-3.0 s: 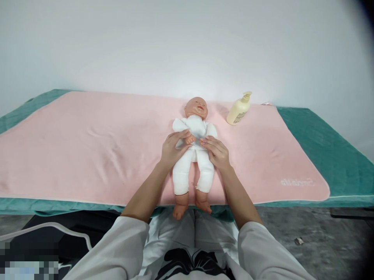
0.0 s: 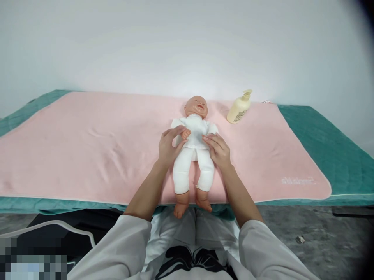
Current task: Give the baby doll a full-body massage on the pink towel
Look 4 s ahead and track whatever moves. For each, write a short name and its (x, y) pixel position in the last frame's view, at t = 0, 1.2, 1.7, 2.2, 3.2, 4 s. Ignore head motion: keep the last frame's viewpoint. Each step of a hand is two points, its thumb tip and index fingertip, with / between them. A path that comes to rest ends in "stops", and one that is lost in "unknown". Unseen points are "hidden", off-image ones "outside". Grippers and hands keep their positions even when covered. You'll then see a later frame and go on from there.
left hand: (187, 139)/(183, 129) (153, 128)/(147, 119) unknown
right hand: (211, 144)/(203, 140) (237, 136)/(244, 129) (238, 137)/(241, 141) (241, 137)/(243, 137) (209, 145)/(203, 141) (212, 143)/(207, 139)

